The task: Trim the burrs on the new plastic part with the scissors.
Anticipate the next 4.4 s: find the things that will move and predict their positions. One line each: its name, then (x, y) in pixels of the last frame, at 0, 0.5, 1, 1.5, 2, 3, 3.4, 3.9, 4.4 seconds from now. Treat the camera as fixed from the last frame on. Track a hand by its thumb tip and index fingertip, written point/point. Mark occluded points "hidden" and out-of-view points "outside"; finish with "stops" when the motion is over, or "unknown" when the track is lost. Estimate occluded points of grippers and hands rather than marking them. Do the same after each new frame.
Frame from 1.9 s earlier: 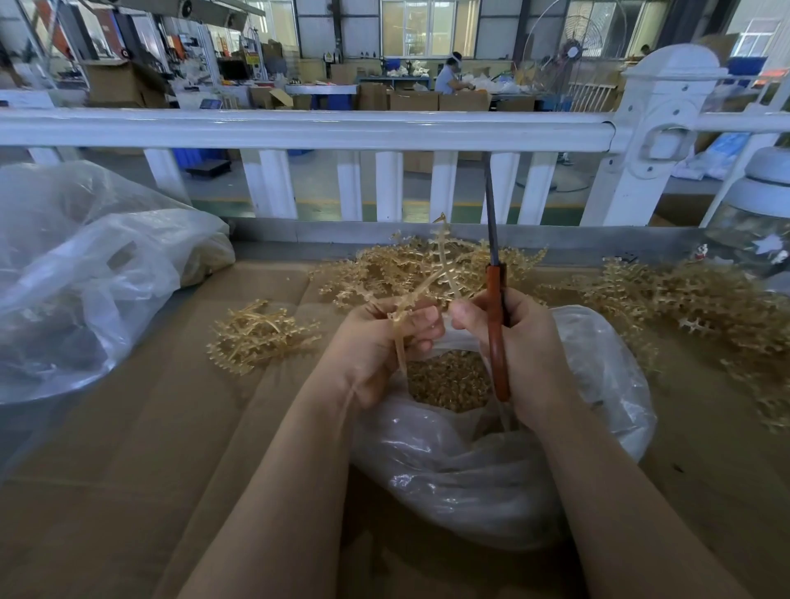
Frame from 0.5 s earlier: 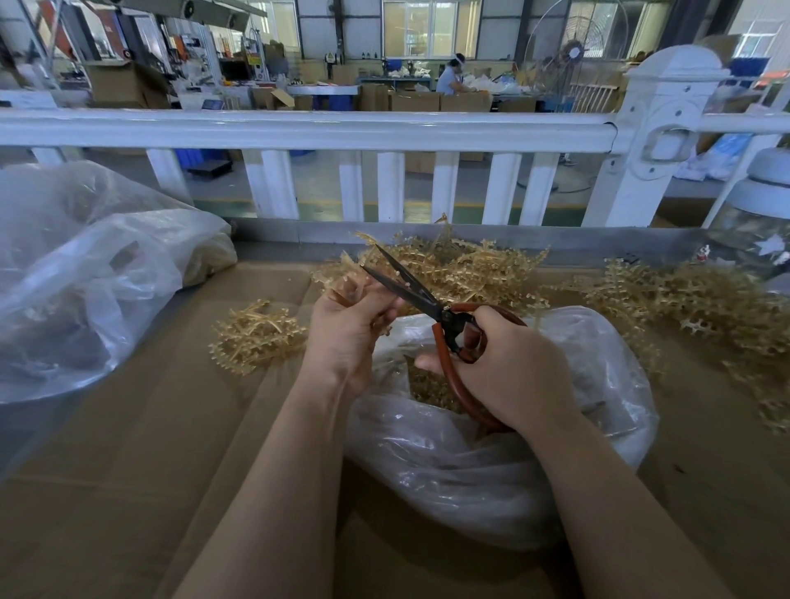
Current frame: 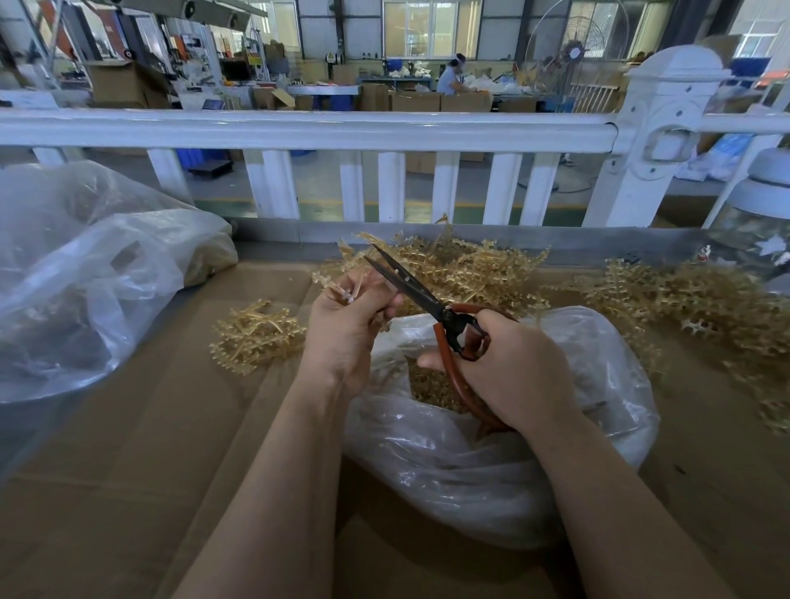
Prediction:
red-handled scissors: (451, 325) (453, 324) (452, 323) (461, 313) (480, 293) (461, 309) (454, 321) stops
gold plastic branch part: (372, 273) (367, 272) (366, 271) (360, 277) (424, 312) (384, 292) (378, 286) (376, 283) (370, 279)
left hand: (400, 288)/(396, 287) (399, 294)/(398, 291) (398, 292)/(393, 289) (390, 284)/(392, 285) (448, 313)/(443, 325) (401, 290)/(405, 304) (394, 289)/(404, 296) (397, 287)/(405, 296) (395, 285)/(398, 285)
right hand: (416, 356)/(472, 354) (421, 355)/(475, 351) (420, 350)/(481, 356) (433, 332)/(462, 348) (449, 304)/(457, 337) (429, 330)/(449, 327) (427, 341)/(465, 340) (425, 344)/(469, 339) (425, 342)/(474, 346)

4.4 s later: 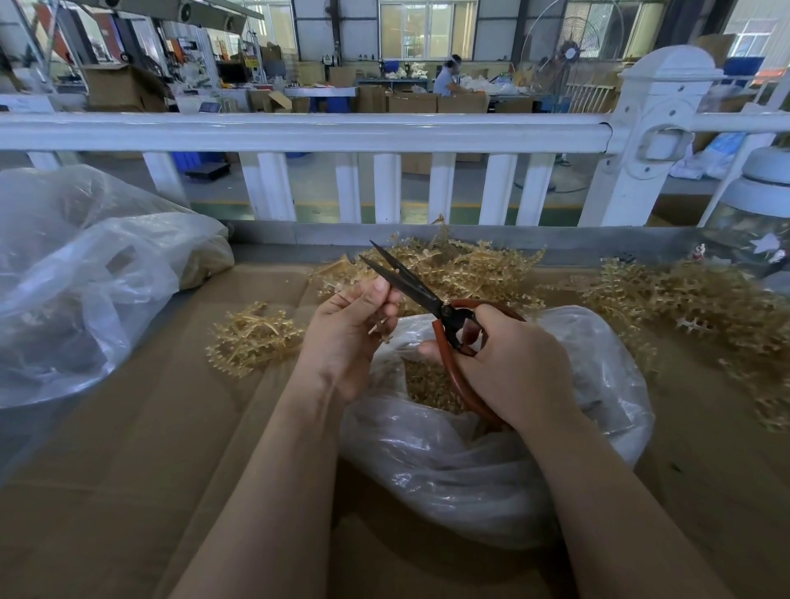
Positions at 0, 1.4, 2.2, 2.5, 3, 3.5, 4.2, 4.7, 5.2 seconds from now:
red-handled scissors: (449, 319) (465, 299) (452, 319) stops
gold plastic branch part: (364, 280) (420, 310) (398, 277) (395, 279) (391, 283) (388, 283) (390, 281) (390, 279) (397, 278)
left hand: (389, 286)/(392, 287) (427, 306)/(434, 314) (395, 284)/(401, 298) (391, 291)/(400, 297) (396, 293)/(399, 296) (401, 295)/(406, 296) (405, 294)/(410, 297) (400, 283)/(409, 285) (410, 289)/(414, 297)
right hand: (420, 343)/(469, 346) (437, 314)/(452, 342) (422, 332)/(454, 349) (433, 332)/(463, 340) (438, 332)/(473, 346) (431, 334)/(482, 354) (425, 334)/(480, 351) (423, 338)/(468, 348) (426, 337)/(473, 347)

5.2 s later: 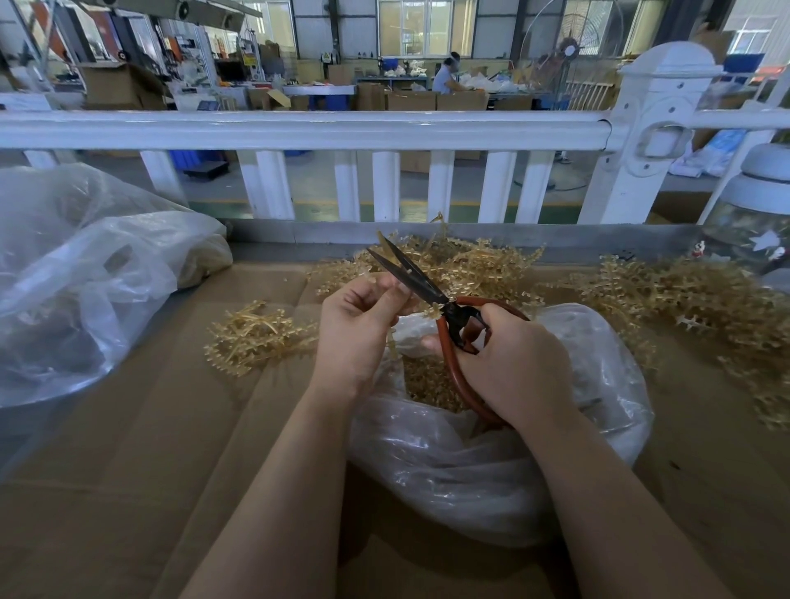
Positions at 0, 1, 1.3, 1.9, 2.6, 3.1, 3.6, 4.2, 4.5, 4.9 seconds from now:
red-handled scissors: (453, 315) (452, 314) (451, 313) (471, 300) (496, 277) (505, 271) (494, 278) (505, 271) (533, 264) (528, 269)
gold plastic branch part: (396, 277) (395, 278) (394, 278) (386, 273) (422, 290) (444, 297) (451, 319) (420, 287) (425, 286) (443, 298)
left hand: (409, 288)/(413, 295) (408, 288)/(413, 293) (402, 285)/(409, 294) (373, 280)/(377, 279) (423, 295)/(414, 285) (414, 294)/(423, 267) (458, 319)/(457, 312) (393, 270)/(397, 274) (381, 266)/(390, 264) (404, 281)/(401, 263)
right hand: (425, 335)/(473, 345) (423, 334)/(476, 347) (422, 335)/(474, 346) (437, 315)/(469, 342) (456, 300)/(460, 310) (462, 309)/(464, 305) (455, 309)/(458, 307) (471, 288)/(467, 288) (497, 277)/(490, 306) (493, 283)/(487, 314)

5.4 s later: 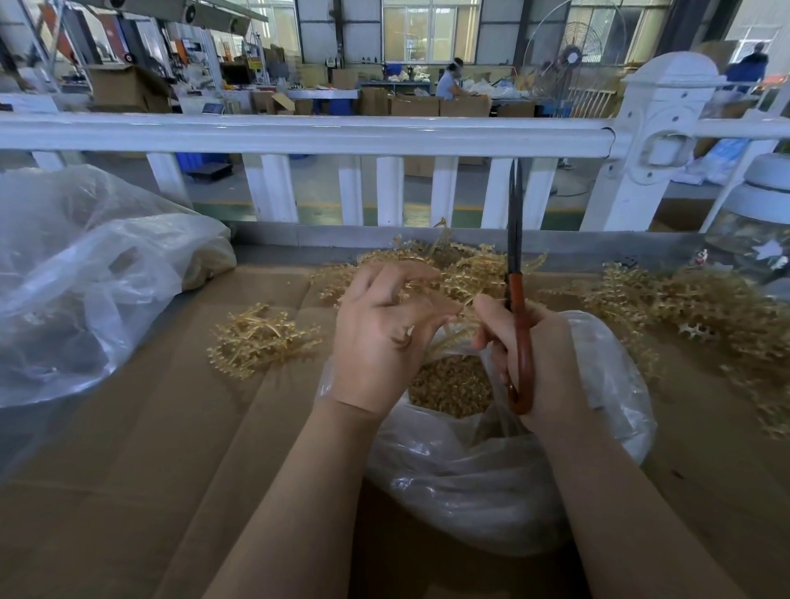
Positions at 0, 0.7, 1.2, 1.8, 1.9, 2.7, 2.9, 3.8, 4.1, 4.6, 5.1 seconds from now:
red-handled scissors: (516, 282) (524, 272) (519, 274) (521, 274) (522, 274) (513, 275) (481, 294) (459, 317) (452, 322) stops
gold plastic branch part: (447, 316) (443, 308) (447, 300) (449, 303) (449, 303) (339, 223) hidden hidden hidden hidden hidden
left hand: (449, 302)/(450, 302) (460, 332)/(427, 317) (440, 311)/(434, 317) (442, 305)/(428, 308) (441, 305)/(414, 299) (336, 268)/(359, 260) (336, 274)/(358, 256) (390, 286)/(393, 267) (387, 282)/(390, 265) (396, 286)/(400, 269) (395, 284)/(400, 272)
right hand: (476, 292)/(477, 325) (470, 304)/(475, 299) (464, 307)/(464, 297) (467, 306)/(468, 297) (471, 306)/(471, 295) (465, 302)/(470, 294) (445, 316)/(455, 318) (427, 333)/(460, 337) (422, 341)/(453, 331) (422, 343)/(458, 342) (419, 349)/(466, 357)

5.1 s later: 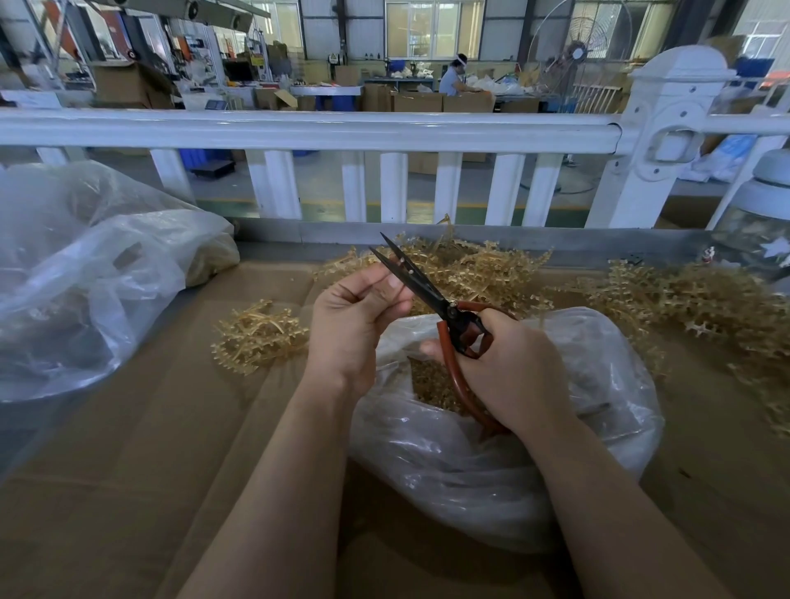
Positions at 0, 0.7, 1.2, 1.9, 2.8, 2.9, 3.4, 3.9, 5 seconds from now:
red-handled scissors: (457, 320) (459, 318) (458, 319) (459, 318) (460, 319) (460, 319) (466, 311) (484, 294) (473, 309)
gold plastic branch part: (374, 269) (385, 270) (386, 274) (392, 272) (394, 269) (394, 269) (413, 285) (447, 304) (428, 259)
left hand: (400, 281)/(404, 268) (406, 292)/(410, 283) (405, 292)/(404, 285) (410, 302)/(405, 300) (408, 301)/(406, 300) (409, 303)/(407, 299) (423, 304)/(421, 296) (457, 324)/(454, 314) (420, 290)/(428, 298)
right hand: (424, 346)/(470, 354) (427, 337)/(471, 345) (426, 338)/(476, 353) (433, 333)/(475, 345) (430, 338)/(472, 344) (428, 340)/(474, 347) (437, 324)/(472, 351) (452, 315)/(455, 334) (439, 333)/(474, 330)

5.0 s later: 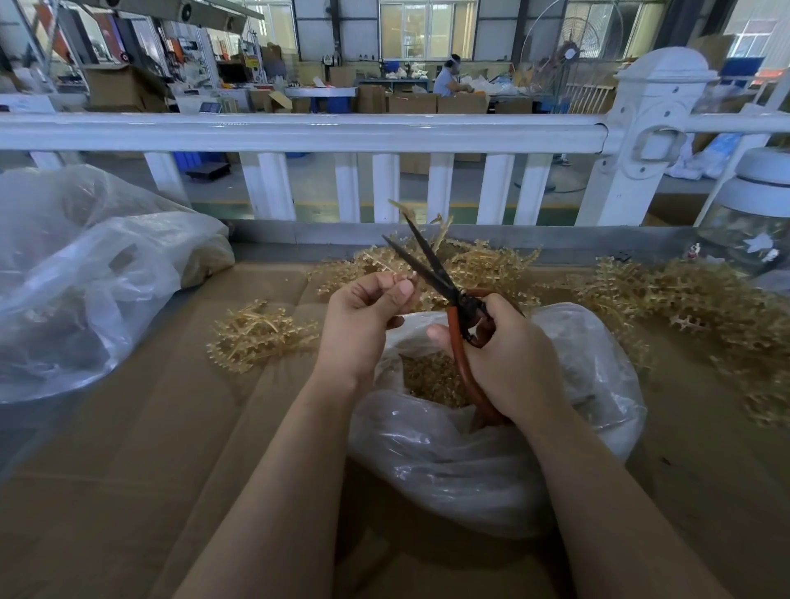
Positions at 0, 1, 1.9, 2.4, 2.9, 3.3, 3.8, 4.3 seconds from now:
gold plastic branch part: (417, 257) (409, 271) (434, 296) (432, 295) (413, 283) (416, 279) (425, 273) (433, 268)
left hand: (410, 287)/(417, 295) (402, 287)/(412, 292) (436, 317)/(437, 318) (429, 304)/(430, 305) (395, 293)/(400, 288) (396, 298)/(402, 291) (397, 297)/(404, 292) (409, 300)/(411, 296)
right hand: (428, 329)/(463, 326) (425, 334)/(467, 339) (433, 314)/(449, 333) (438, 321)/(447, 330) (419, 336)/(458, 326) (423, 330)/(469, 333) (421, 332)/(468, 341) (423, 331)/(468, 342)

